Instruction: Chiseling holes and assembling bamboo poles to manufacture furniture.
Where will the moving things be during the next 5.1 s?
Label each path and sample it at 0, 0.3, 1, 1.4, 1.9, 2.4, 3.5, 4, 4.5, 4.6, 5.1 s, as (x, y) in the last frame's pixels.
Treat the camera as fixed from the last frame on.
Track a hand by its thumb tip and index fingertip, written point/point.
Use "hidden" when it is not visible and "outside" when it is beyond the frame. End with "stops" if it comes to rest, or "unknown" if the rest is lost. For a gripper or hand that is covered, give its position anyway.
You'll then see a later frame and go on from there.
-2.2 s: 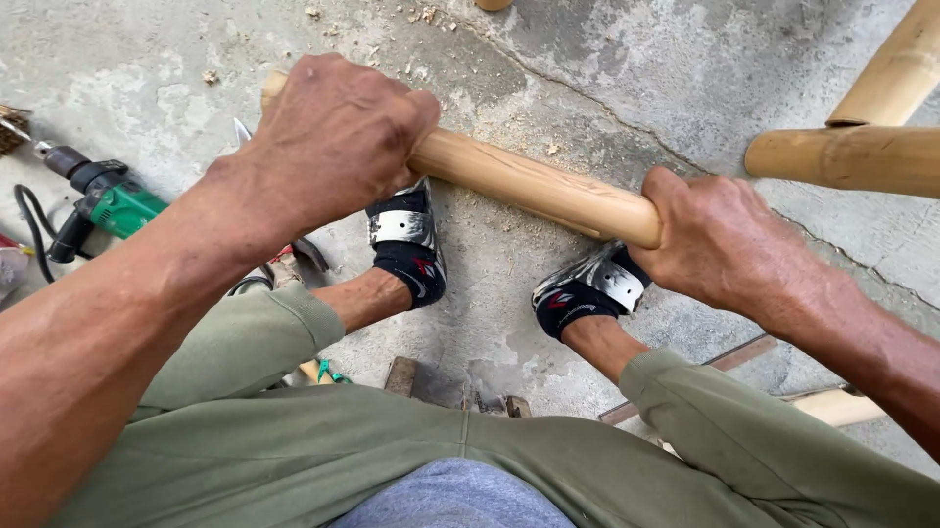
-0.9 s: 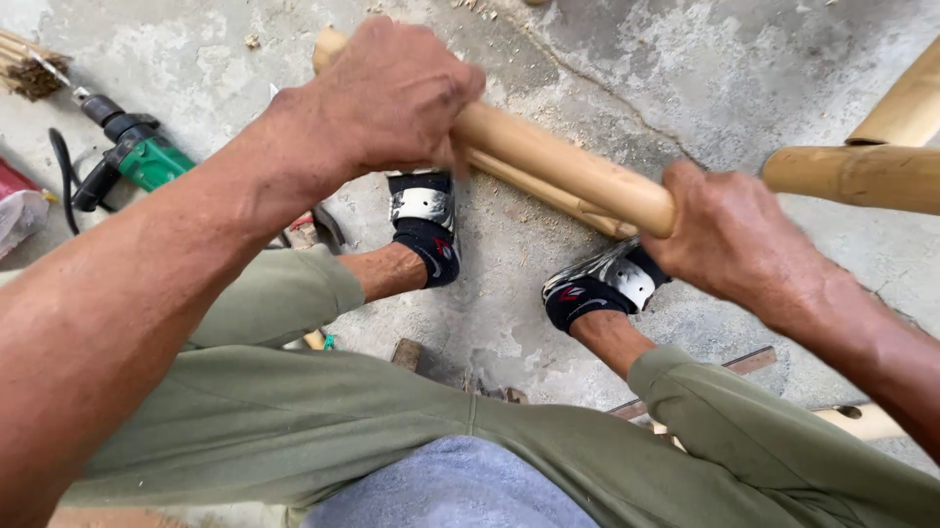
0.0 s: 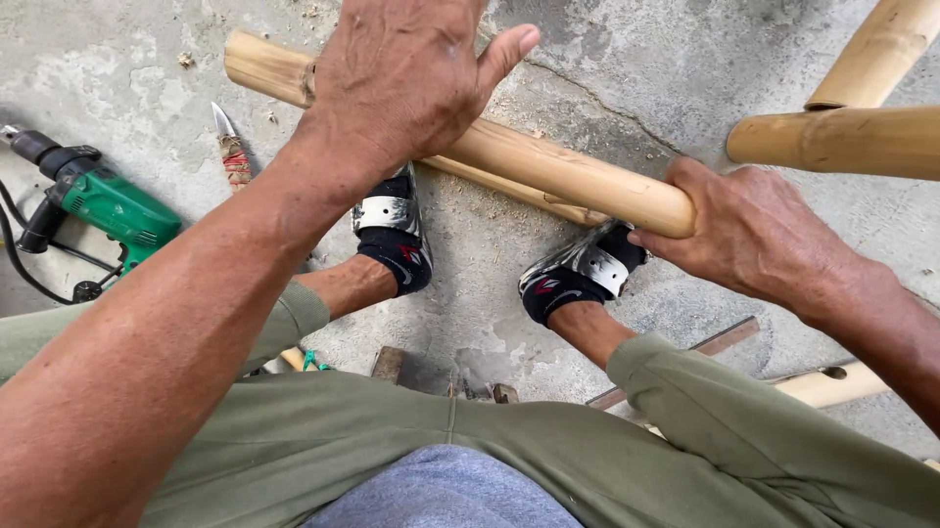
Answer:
thick bamboo pole with two thin rungs: (507, 154) (482, 156) (466, 149) (468, 170) (455, 203) (485, 195) (504, 123) outside outside (550, 41) (550, 41)
short bamboo pole with two holes: (492, 182) (492, 182) (492, 182) (492, 182) (512, 132) (498, 143) (487, 173) stops
carving knife with red-wrapped wooden handle: (239, 176) (239, 176) (239, 176) (239, 176) (239, 176) (239, 176) (239, 176) (239, 176) (239, 176) (239, 176) (212, 190)
left hand: (524, 43)/(477, 2) (706, 38)/(652, 56) (626, 213)/(612, 193) (595, 197)/(596, 198) (591, 197)/(597, 175) (596, 176)/(597, 158) (381, 70)/(382, 56) unknown
right hand: (636, 244)/(674, 204) (646, 227)/(671, 211) (639, 259)/(670, 224) (711, 162)/(711, 150) (582, 203)/(596, 184) (583, 199)/(591, 180) (666, 246)/(692, 207) outside (632, 4)/outside (647, 11)/outside (555, 241)/(570, 214)

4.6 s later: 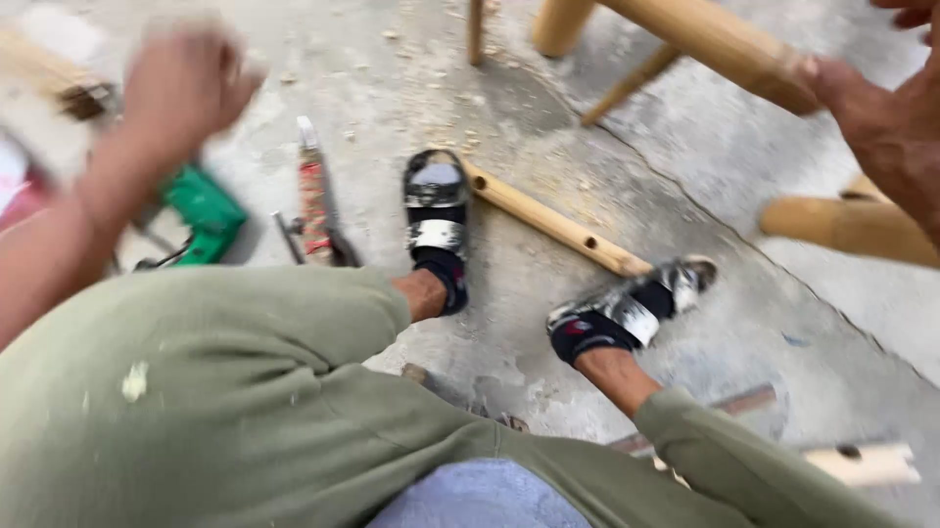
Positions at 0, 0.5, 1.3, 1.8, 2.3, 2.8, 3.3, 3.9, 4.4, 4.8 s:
carving knife with red-wrapped wooden handle: (313, 213) (326, 191) (588, 396) (569, 347) (585, 303) (569, 304) (581, 318) (587, 335) (589, 309) (578, 335)
left hand: (233, 123)/(192, 118) (331, 190)/(306, 178) (579, 319)/(578, 307) (588, 282)/(592, 287) (605, 271)/(600, 278) (596, 274)/(578, 276) (608, 276)/(601, 280) (608, 283)/(608, 283) (606, 266)/(607, 273) (598, 276)/(599, 280)
right hand: (783, 111)/(850, 51) (617, 289)/(632, 265) (593, 273)/(614, 250) (581, 282)/(616, 246) (580, 265)/(615, 254) (593, 254)/(614, 258) (589, 266)/(616, 248) (594, 267)/(620, 247) (595, 266)/(613, 258) (583, 267)/(614, 254)

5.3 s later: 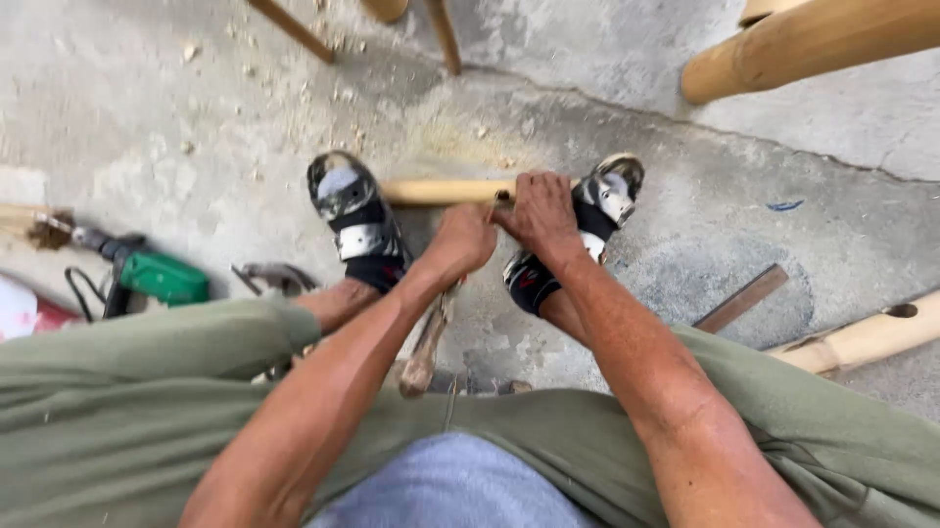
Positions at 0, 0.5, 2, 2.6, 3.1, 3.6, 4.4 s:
carving knife with red-wrapped wooden handle: (448, 290) (445, 266) (445, 307) (453, 309) (426, 319) (433, 326) (481, 162)
left hand: (481, 225)/(492, 220) (483, 221)/(483, 226) (470, 242)/(483, 228) (483, 246)/(483, 232) (460, 245)/(460, 240) (461, 252)/(462, 272) (504, 197)/(508, 143)
right hand: (478, 214)/(518, 192) (487, 207)/(518, 196) (482, 221)/(514, 190) (516, 212)/(513, 187) (511, 216)/(506, 184) (518, 206)/(500, 181) (482, 189)/(484, 181)

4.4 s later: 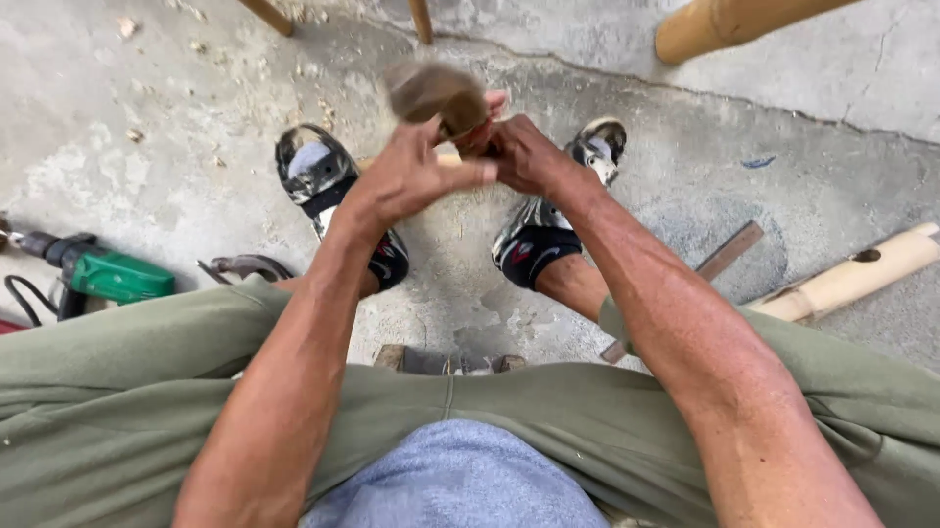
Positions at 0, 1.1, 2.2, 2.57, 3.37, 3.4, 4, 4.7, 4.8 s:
carving knife with red-wrapped wooden handle: (463, 129) (464, 150) (440, 154) (445, 196) (317, 293) (312, 291) (339, 302) (397, 252) (389, 251)
left hand: (491, 165)/(492, 107) (485, 124)/(468, 108) (445, 113)/(460, 129) (441, 153)/(458, 170) (305, 269)/(323, 255) (300, 274)/(312, 259) (331, 258)/(336, 227) (388, 205)/(400, 211) (388, 202)/(397, 206)
right hand: (464, 159)/(466, 150) (464, 164)/(478, 162) (471, 153)/(472, 156) (463, 162)/(469, 163) (382, 138)/(347, 114) (394, 145)/(359, 114) (476, 170)/(466, 143) (407, 192)/(414, 139) (405, 191)/(418, 140)

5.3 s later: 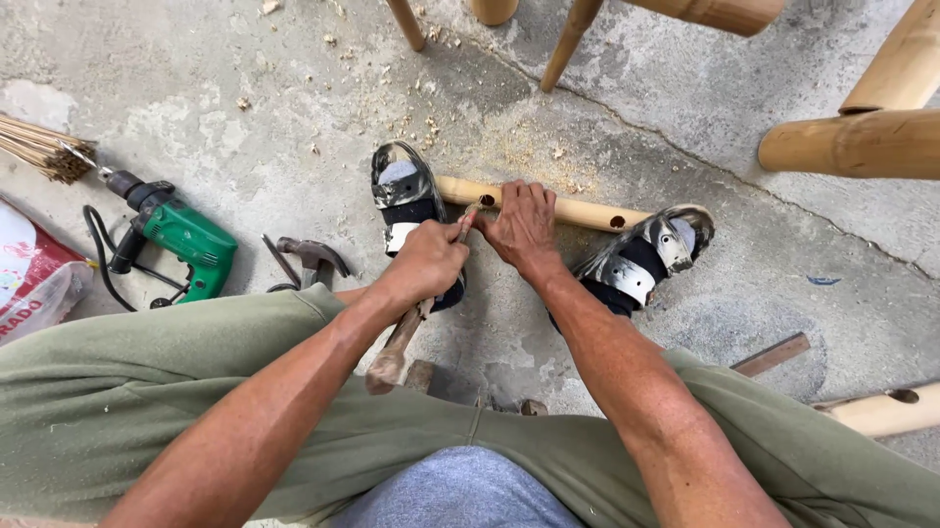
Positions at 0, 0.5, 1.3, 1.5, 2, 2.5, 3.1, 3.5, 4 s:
carving knife with red-wrapped wooden handle: (429, 290) (427, 267) (429, 282) (436, 304) (440, 291) (455, 321) (412, 311) (382, 332) (244, 170)
left hand: (462, 246)/(471, 237) (463, 227)/(455, 226) (465, 243)/(470, 248) (468, 257)/(472, 246) (467, 240)/(477, 244) (475, 272)/(479, 245) (453, 253)/(456, 254) (433, 266)/(433, 251) (291, 148)/(266, 135)
right hand: (461, 216)/(504, 197) (466, 209)/(504, 203) (477, 216)/(500, 193) (477, 220)/(498, 193) (482, 220)/(497, 193) (466, 228)/(503, 202) (461, 223)/(506, 207) (517, 221)/(529, 188) (569, 207)/(571, 181)

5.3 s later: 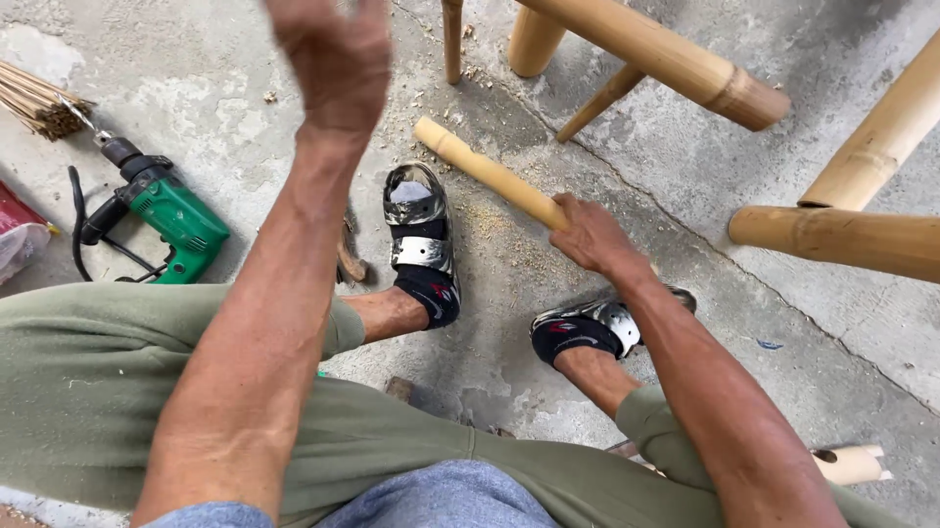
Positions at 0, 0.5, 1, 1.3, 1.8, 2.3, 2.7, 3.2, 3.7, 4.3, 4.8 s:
thick bamboo pole with two thin rungs: (573, 12) (525, 38) (562, 101) (584, 138) (591, 125) (606, 118) (598, 135) (590, 150) (565, 184) (564, 195) (580, 197)
short bamboo pole with two holes: (521, 195) (540, 211) (551, 232) stops
right hand: (549, 235)/(555, 214) (556, 254)/(569, 223) (605, 206)/(634, 180) (595, 257)/(612, 244) (601, 241)/(609, 234) (651, 219)/(654, 249) (650, 150)/(665, 130) (593, 195)/(631, 169) (576, 217)/(616, 192) (558, 229)/(603, 204) (571, 228)/(613, 207)

